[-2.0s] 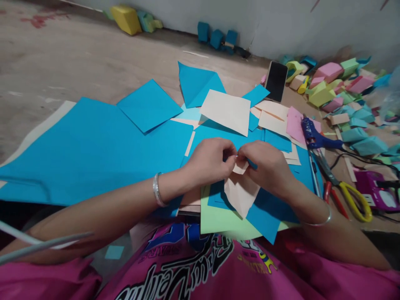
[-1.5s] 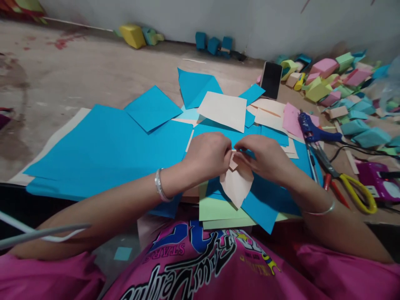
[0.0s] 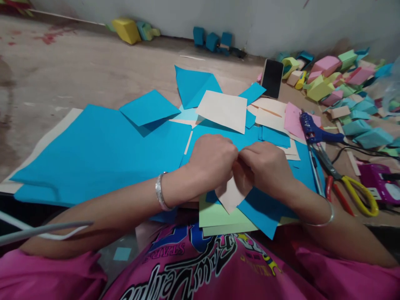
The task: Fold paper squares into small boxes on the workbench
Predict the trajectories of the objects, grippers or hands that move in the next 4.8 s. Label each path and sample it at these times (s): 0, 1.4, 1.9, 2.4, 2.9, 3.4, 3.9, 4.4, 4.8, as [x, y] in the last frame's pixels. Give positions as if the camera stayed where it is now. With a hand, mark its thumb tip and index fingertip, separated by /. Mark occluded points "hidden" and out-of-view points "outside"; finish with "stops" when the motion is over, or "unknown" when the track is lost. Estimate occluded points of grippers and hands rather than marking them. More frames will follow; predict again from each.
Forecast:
peach origami paper box: [234, 188] [234, 180] [229, 171] [231, 172] [237, 176] [235, 162] [234, 162] [246, 117] [233, 134]
left hand: [226, 162]/[222, 166] [230, 157]/[231, 157] [234, 151]/[234, 153] [230, 159]/[235, 153] [235, 160]/[245, 150] [224, 154]/[242, 137] [226, 152]/[239, 128] [250, 155]/[232, 111] [240, 146]/[241, 132]
right hand: [242, 159]/[246, 169] [246, 154]/[248, 165] [236, 150]/[246, 160] [236, 153]/[242, 162] [242, 150]/[251, 166] [245, 145]/[245, 155] [244, 149]/[234, 131] [245, 132]/[243, 129] [238, 146]/[244, 149]

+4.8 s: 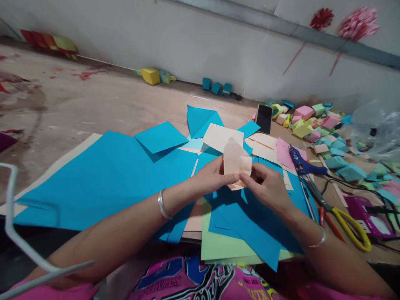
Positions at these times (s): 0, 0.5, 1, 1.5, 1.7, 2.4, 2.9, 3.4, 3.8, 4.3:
peach origami paper box: [236, 165] [236, 177] [236, 171] [238, 169] [238, 170] [232, 162] [232, 165] [232, 164] [234, 161] [239, 170]
left hand: [244, 177]/[243, 163] [239, 159]/[245, 183] [241, 161]/[241, 177] [244, 163]/[243, 172] [245, 178]/[245, 174] [228, 177]/[242, 161] [225, 176]/[233, 166] [228, 175]/[238, 167] [233, 172]/[235, 165] [232, 179]/[238, 177]
right hand: [241, 175]/[246, 178] [248, 167]/[250, 181] [237, 191]/[233, 177] [236, 192]/[230, 190] [237, 194]/[229, 192] [235, 188]/[246, 159] [233, 186]/[238, 175] [235, 182]/[236, 173] [234, 185]/[233, 173] [241, 179]/[242, 181]

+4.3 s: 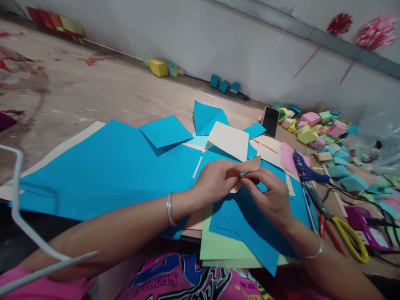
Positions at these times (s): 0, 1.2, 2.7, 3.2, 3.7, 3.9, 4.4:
peach origami paper box: [245, 171] [244, 181] [253, 172] [249, 177] [248, 176] [248, 174] [249, 180]
left hand: [237, 179]/[243, 178] [236, 178]/[236, 181] [246, 186]/[244, 173] [243, 190]/[241, 176] [236, 181]/[243, 177] [235, 179]/[242, 176] [242, 182]/[246, 176]
right hand: [246, 180]/[247, 183] [246, 182]/[243, 181] [254, 173]/[253, 175] [256, 174]/[250, 175] [253, 178]/[246, 174] [246, 180]/[246, 173] [253, 178]/[246, 176]

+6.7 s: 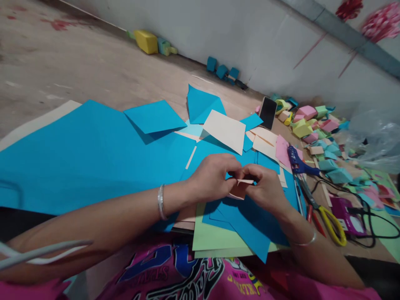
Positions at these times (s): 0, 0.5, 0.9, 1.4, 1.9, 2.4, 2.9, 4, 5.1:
peach origami paper box: [240, 188] [240, 182] [236, 181] [236, 184] [234, 180] [232, 185] [232, 186] [233, 193] [236, 172]
left hand: [233, 180]/[239, 183] [235, 182]/[239, 173] [234, 180]/[234, 172] [232, 175]/[226, 181] [230, 174]/[227, 176] [234, 182]/[227, 179] [231, 184]/[226, 183] [231, 186]/[249, 167] [241, 187]/[243, 161]
right hand: [245, 184]/[240, 183] [244, 179]/[243, 181] [239, 180]/[235, 177] [247, 175]/[250, 160] [242, 178]/[239, 177] [246, 177]/[236, 179] [233, 179]/[231, 181] [235, 184]/[234, 190] [244, 172]/[240, 170]

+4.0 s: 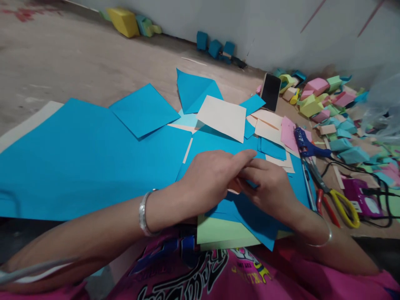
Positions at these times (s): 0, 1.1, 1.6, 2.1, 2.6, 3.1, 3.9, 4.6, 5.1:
peach origami paper box: [235, 185] [238, 163] [236, 167] [241, 172] [241, 169] [243, 177] [239, 167] [242, 173] [238, 159]
left hand: [232, 177]/[251, 156] [242, 178]/[244, 150] [247, 185]/[245, 156] [250, 195]/[251, 161] [261, 179]/[254, 163] [247, 159]/[251, 169] [235, 151]/[243, 164] [240, 157]/[245, 170] [230, 143]/[240, 160]
right hand: [236, 175]/[236, 181] [245, 162]/[240, 160] [246, 165]/[241, 165] [248, 163]/[241, 167] [246, 168]/[243, 174] [249, 170]/[242, 175] [247, 164]/[240, 163] [248, 165]/[241, 169] [266, 149]/[252, 138]

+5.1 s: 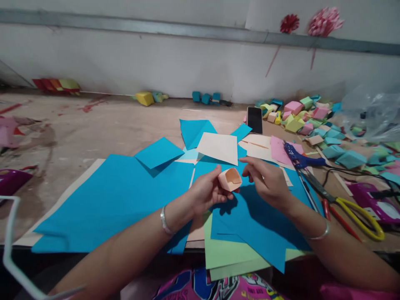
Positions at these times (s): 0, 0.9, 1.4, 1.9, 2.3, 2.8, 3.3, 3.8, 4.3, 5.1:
peach origami paper box: [230, 180] [229, 182] [230, 187] [231, 189] [226, 178] [226, 149] [218, 124] [220, 128] stops
small blue paper square: [269, 163] [269, 163] [269, 163] [269, 163] [269, 163] [269, 163] [269, 163] [269, 163] [269, 163] [256, 168]
left hand: [224, 167]/[236, 181] [224, 166]/[233, 186] [228, 168]/[234, 188] [230, 169]/[235, 189] [219, 166]/[232, 179] [236, 189]/[238, 190] [234, 202]/[226, 202] [233, 198]/[230, 198] [233, 187]/[234, 174] [231, 191]/[233, 175]
right hand: [252, 169]/[239, 161] [237, 183]/[232, 186] [236, 185]/[233, 189] [239, 188]/[235, 194] [237, 186]/[229, 182] [234, 155]/[231, 157] [218, 130]/[219, 124] [253, 118]/[251, 119] [276, 150]/[272, 152] [263, 169]/[261, 171]

